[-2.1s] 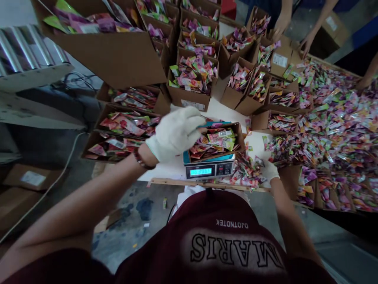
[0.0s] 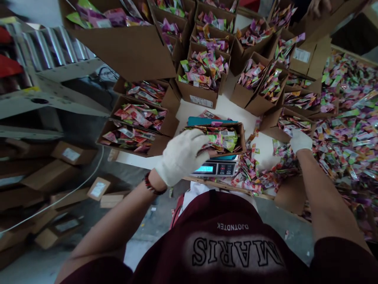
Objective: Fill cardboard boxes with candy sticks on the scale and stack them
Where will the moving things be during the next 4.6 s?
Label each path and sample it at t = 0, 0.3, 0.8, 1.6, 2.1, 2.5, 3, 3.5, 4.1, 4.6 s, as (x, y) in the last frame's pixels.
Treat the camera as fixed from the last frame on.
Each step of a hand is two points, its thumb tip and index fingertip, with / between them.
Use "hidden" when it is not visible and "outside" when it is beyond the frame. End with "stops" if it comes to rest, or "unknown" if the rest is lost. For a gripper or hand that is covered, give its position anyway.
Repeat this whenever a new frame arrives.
open cardboard box of candy sticks: (217, 140) (212, 138) (83, 79) (111, 77) stops
open cardboard box of candy sticks: (288, 126) (281, 133) (212, 132) (207, 147) stops
handful of candy sticks: hidden hidden hidden (252, 154) (203, 143) (203, 143) hidden hidden hidden hidden
handful of candy sticks: hidden hidden hidden hidden hidden hidden (254, 153) (259, 138) (218, 133) (232, 133)
left hand: (214, 152)/(211, 144) (207, 156)/(210, 156) (104, 105)/(112, 109) (153, 119)/(152, 115) (169, 143)/(170, 141) (175, 151)/(174, 150) (178, 149)/(184, 146) (162, 147)/(167, 143) (208, 147)/(209, 140) (188, 141)/(194, 132)
right hand: (293, 138)/(291, 136) (296, 141)/(294, 135) (228, 149)/(220, 145) (248, 156)/(247, 153) (234, 142)/(238, 128) unknown

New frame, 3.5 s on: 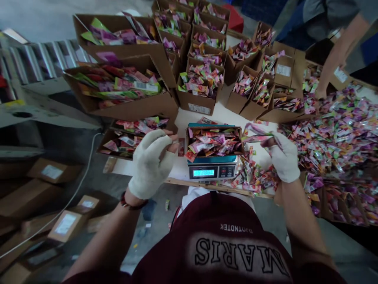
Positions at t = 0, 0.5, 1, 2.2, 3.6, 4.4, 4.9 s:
open cardboard box of candy sticks: (214, 143) (214, 143) (214, 143) (214, 143) (104, 136) (109, 136) (109, 136)
open cardboard box of candy sticks: (259, 97) (259, 97) (259, 97) (259, 97) (257, 91) (259, 133) (238, 132)
handful of candy sticks: (258, 135) (224, 131) (235, 131) hidden hidden hidden hidden
left hand: (174, 147)/(178, 143) (218, 143)/(217, 137) (199, 139)/(203, 131) (209, 145)/(213, 143) (120, 152)/(125, 151) unknown
right hand: (268, 143)/(262, 140) (240, 144)/(232, 142) (248, 137)/(240, 137) (256, 175)/(257, 172) (252, 110)/(252, 103) (254, 148)/(259, 142) (248, 154)/(245, 154)

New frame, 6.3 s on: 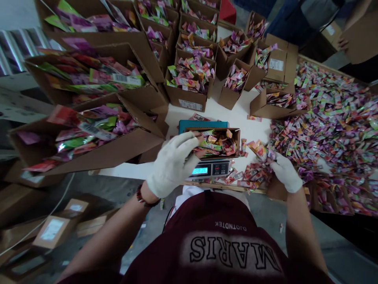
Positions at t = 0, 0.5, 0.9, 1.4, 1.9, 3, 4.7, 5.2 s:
open cardboard box of candy sticks: (214, 144) (214, 144) (214, 144) (214, 144) (214, 144) (187, 32) (191, 45) (191, 45)
open cardboard box of candy sticks: (274, 102) (274, 102) (274, 102) (274, 102) (274, 102) (272, 101) (216, 140) (216, 140)
handful of candy sticks: (261, 151) (253, 145) (244, 130) (267, 133) (260, 151) hidden hidden hidden
handful of candy sticks: hidden hidden hidden hidden hidden hidden (245, 169) (254, 147)
left hand: (202, 152)/(204, 141) (203, 140)/(204, 130) (223, 145)/(221, 132) (200, 144)/(209, 137) (187, 146)/(191, 144) (198, 56)/(192, 52) (191, 143)/(192, 143) (205, 139)/(205, 138)
right hand: (266, 159)/(262, 151) (255, 141)/(251, 141) (238, 133)/(231, 132) (263, 135)/(259, 137) (258, 157)/(255, 155) (274, 117)/(271, 117) (244, 166)/(245, 164) (251, 149)/(248, 149)

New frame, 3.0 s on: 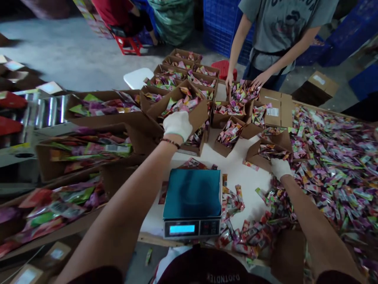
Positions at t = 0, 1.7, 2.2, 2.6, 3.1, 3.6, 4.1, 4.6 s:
open cardboard box of candy sticks: (179, 109) (177, 124) (177, 124) (177, 124) (177, 124) (177, 124) (177, 124) (180, 109)
open cardboard box of candy sticks: (269, 152) (175, 246) (175, 246) (175, 246) (175, 246) (175, 246) (182, 230) (182, 192)
handful of candy sticks: hidden (244, 231) (239, 228) (228, 226) hidden hidden hidden hidden
left hand: (189, 123)/(185, 119) (163, 224)/(168, 218) (175, 224)/(180, 216) (142, 232)/(147, 224) (145, 234)/(150, 228) (157, 229)/(163, 222) (153, 223)/(162, 211) (188, 127)/(188, 112)
right hand: (274, 166)/(272, 165) (242, 227)/(245, 223) (234, 231)/(233, 228) (229, 232)/(219, 223) (234, 223)/(235, 216) unknown

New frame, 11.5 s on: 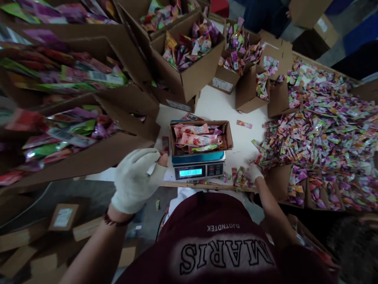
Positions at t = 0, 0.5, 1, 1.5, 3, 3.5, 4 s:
open cardboard box of candy sticks: (162, 16) (162, 16) (162, 16) (162, 16) (150, 11) (151, 21) (148, 14)
open cardboard box of candy sticks: (201, 137) (201, 137) (201, 137) (201, 137) outside outside outside
handful of candy sticks: hidden hidden (222, 134) (231, 130) hidden hidden hidden
left hand: (166, 158)/(164, 160) (167, 157)/(167, 158) (163, 158)/(162, 159) (160, 155)/(160, 154) (181, 75)/(179, 43) (182, 84)/(179, 60) (181, 86)/(179, 56)

